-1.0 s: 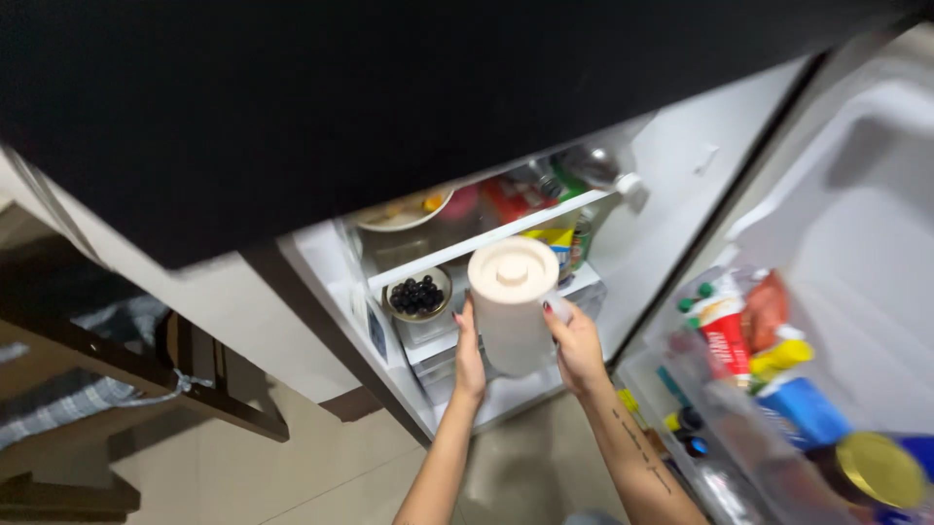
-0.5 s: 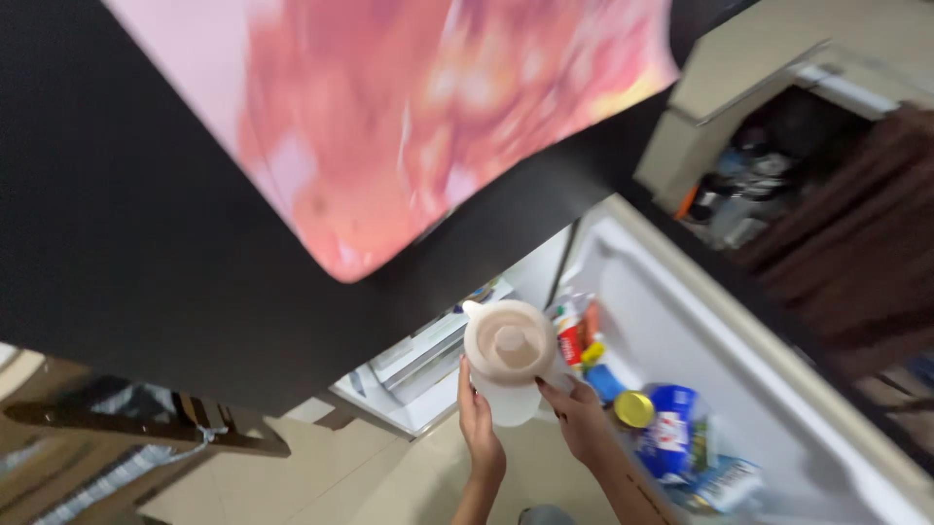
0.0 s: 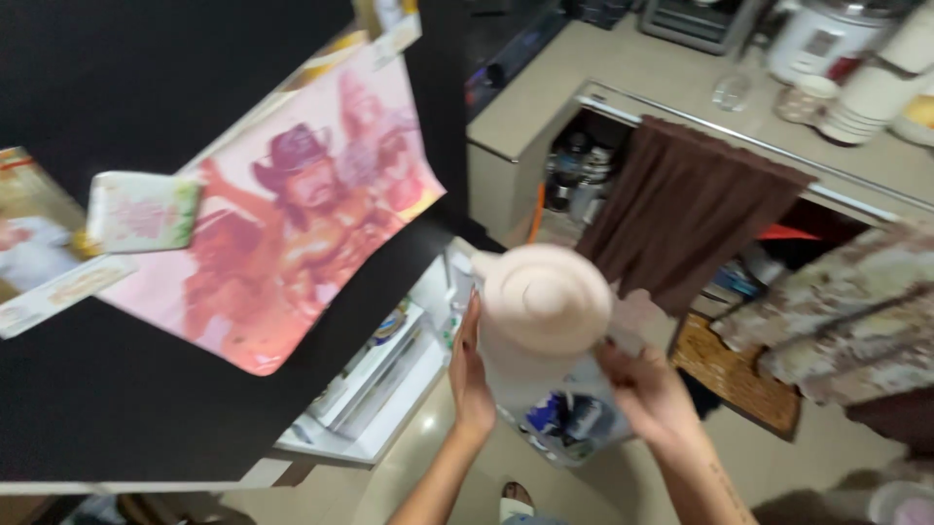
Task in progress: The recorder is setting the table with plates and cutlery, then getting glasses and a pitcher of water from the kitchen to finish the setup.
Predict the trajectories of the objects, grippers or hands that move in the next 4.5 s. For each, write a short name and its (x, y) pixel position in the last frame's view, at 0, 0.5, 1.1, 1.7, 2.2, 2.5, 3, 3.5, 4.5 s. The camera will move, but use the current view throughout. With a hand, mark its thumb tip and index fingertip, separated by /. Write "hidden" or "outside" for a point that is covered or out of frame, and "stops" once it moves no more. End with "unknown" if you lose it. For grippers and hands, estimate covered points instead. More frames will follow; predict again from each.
translucent pitcher with pale pink lid: (540, 321) (708, 281) (582, 433) (481, 436) (651, 287) (716, 179) (708, 43) outside outside
black lower refrigerator door: (576, 397) (554, 369) (480, 402) (343, 407) (390, 338) stops
left hand: (470, 354)/(473, 303) (584, 317)/(585, 296) (527, 347)/(528, 336) (417, 318)/(488, 317) (557, 230)/(607, 240) (625, 158)/(665, 163) (643, 46)/(677, 60) outside/(686, 10) outside/(851, 0)
right hand: (613, 350)/(602, 347) (754, 329)/(749, 318) (673, 452)/(673, 446) (593, 438)/(591, 432) (697, 332)/(696, 314) (743, 242)/(743, 237) (734, 109)/(730, 115) (720, 44)/(717, 42) (851, 112)/(867, 108)

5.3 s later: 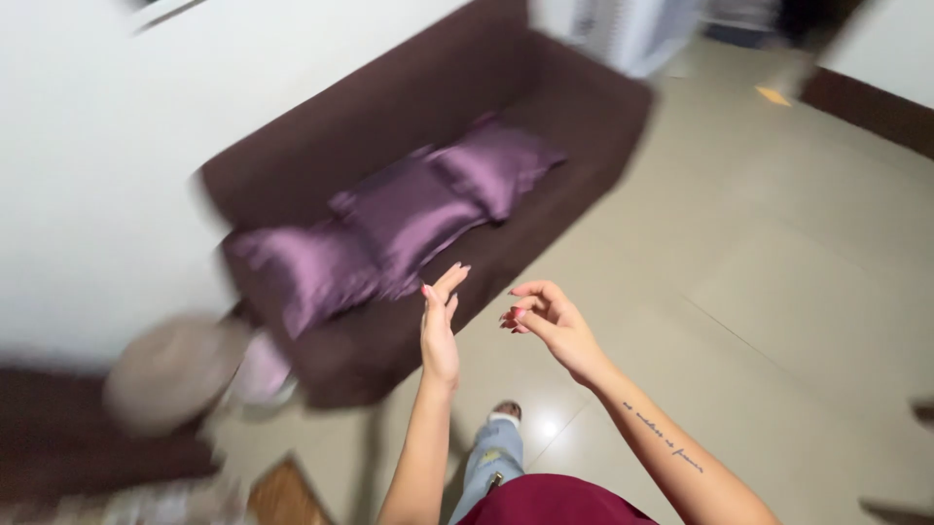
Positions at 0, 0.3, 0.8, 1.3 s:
left hand: (423, 290)/(464, 269) (621, 186)/(660, 205) outside outside
right hand: (519, 310)/(513, 295) (700, 253)/(700, 241) outside outside

